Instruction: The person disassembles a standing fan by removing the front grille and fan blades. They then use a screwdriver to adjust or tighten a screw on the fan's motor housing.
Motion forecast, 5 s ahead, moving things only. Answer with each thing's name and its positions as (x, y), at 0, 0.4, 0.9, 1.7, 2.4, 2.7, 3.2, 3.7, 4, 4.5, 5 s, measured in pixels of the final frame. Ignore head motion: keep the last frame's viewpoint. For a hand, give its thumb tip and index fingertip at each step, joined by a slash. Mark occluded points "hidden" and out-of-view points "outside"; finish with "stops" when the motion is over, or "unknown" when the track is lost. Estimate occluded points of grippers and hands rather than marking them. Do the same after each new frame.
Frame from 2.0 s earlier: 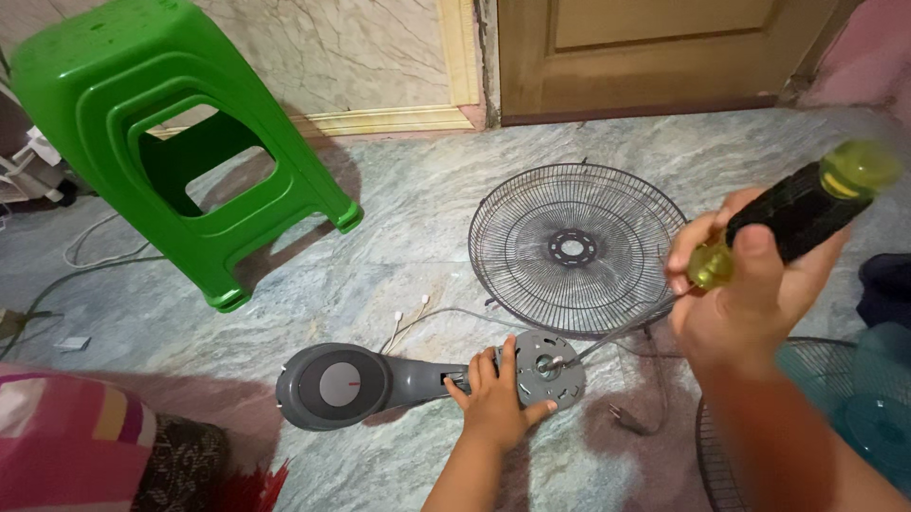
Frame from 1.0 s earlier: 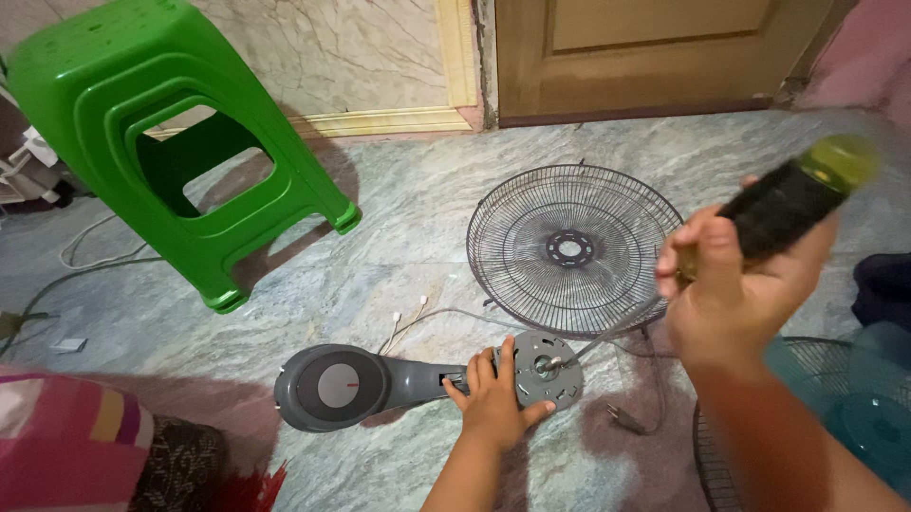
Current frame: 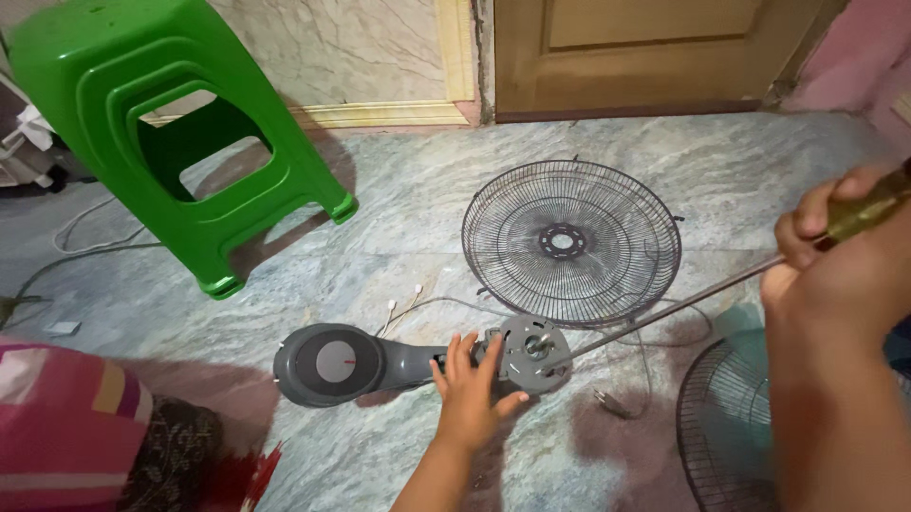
long screwdriver with yellow-green and black handle: (851, 218) (813, 204) (761, 219) (685, 246) (749, 258) (747, 250) (729, 233) stops
left hand: (527, 401)/(496, 341) (527, 415)/(513, 390) (510, 414)/(502, 407) (469, 475)/(472, 473) (536, 376)/(498, 324) (542, 382)/(496, 320) stops
right hand: outside/(844, 207) (883, 173)/(815, 207) (825, 185)/(789, 196) (717, 208)/(706, 194) (821, 212)/(807, 251) (827, 248)/(750, 235) (815, 250)/(725, 214) (810, 249)/(717, 217) (809, 248)/(725, 214) (812, 246)/(719, 231) (815, 232)/(711, 236)

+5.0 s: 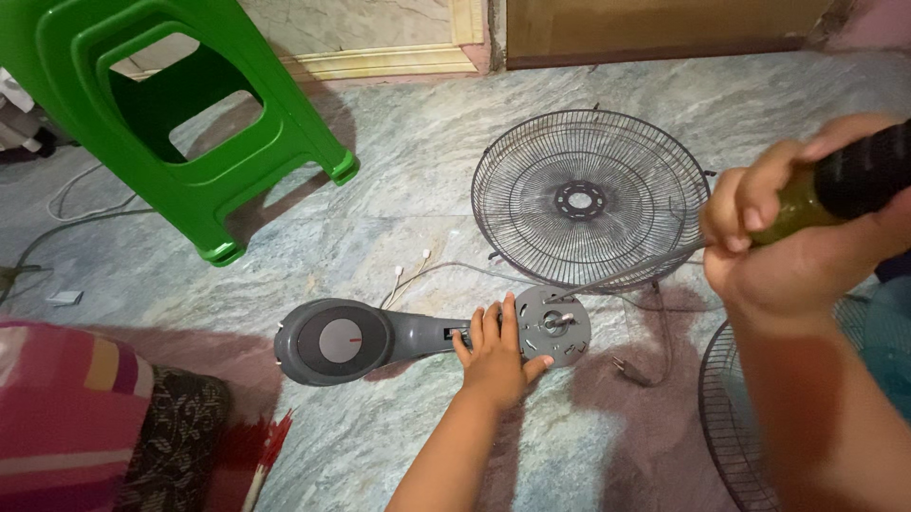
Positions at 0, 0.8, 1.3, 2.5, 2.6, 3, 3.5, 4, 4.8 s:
long screwdriver with yellow-green and black handle: (800, 202) (750, 188) (667, 263) (745, 143) (745, 152) (726, 151) (707, 154) (700, 167) (739, 144)
right hand: outside/(773, 210) (866, 179)/(721, 194) (736, 298)/(610, 284) (865, 124)/(717, 150) (870, 141)/(715, 162) (843, 124)/(698, 146) (774, 174)/(690, 137) (823, 168)/(703, 130) (856, 131)/(711, 119)

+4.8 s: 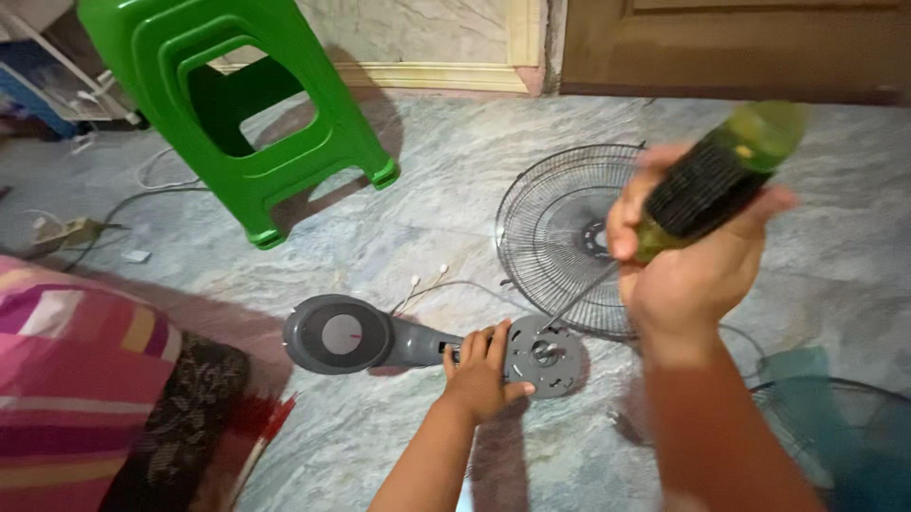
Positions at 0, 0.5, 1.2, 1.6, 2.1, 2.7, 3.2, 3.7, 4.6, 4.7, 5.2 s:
long screwdriver with yellow-green and black handle: (678, 213) (662, 188) (585, 227) (616, 215) (586, 211) (568, 241) (571, 244) (602, 238) (607, 233) (601, 214) (625, 226)
right hand: (777, 218)/(661, 184) (732, 182)/(671, 150) (673, 205)/(576, 192) (612, 234)/(650, 178) (570, 213)/(617, 149) (524, 260)/(595, 190) (594, 262)/(618, 186) (671, 234)/(640, 154) (584, 247)/(649, 190) (620, 227)/(639, 174) (663, 240)/(650, 185)

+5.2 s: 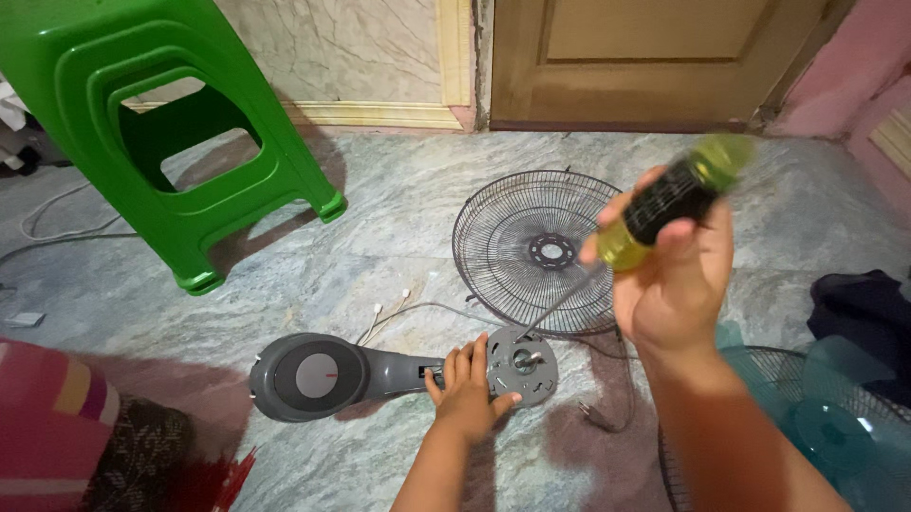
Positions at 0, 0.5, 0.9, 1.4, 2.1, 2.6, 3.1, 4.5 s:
long screwdriver with yellow-green and black handle: (643, 225) (659, 227) (659, 211) (654, 197) (657, 199) (655, 215) (656, 208) (665, 209)
right hand: (687, 232)/(657, 189) (733, 236)/(687, 183) (738, 201)/(685, 169) (726, 198)/(675, 155) (653, 210)/(680, 164) (710, 210)/(672, 184) (633, 227)/(658, 181) (638, 224)/(662, 193)

